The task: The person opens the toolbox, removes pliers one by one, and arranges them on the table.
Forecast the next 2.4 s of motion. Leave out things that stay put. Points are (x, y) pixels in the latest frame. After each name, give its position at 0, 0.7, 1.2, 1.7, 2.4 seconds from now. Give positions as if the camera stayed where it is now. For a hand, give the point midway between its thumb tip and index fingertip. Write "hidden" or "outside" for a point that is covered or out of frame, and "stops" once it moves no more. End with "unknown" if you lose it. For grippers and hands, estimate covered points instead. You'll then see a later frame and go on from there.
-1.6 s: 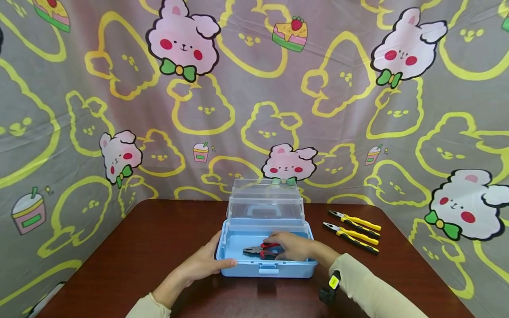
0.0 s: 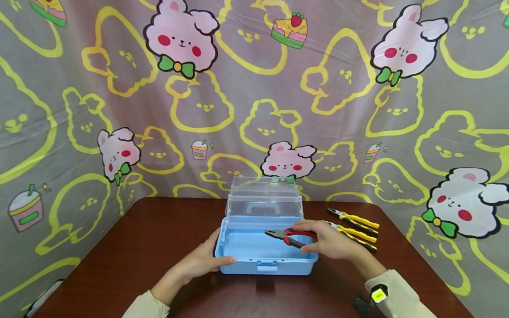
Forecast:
red and black pliers: (288, 236) (322, 235) (337, 240) (341, 244) (344, 247)
right hand: (294, 240) (329, 240) (343, 245) (347, 251) (350, 255)

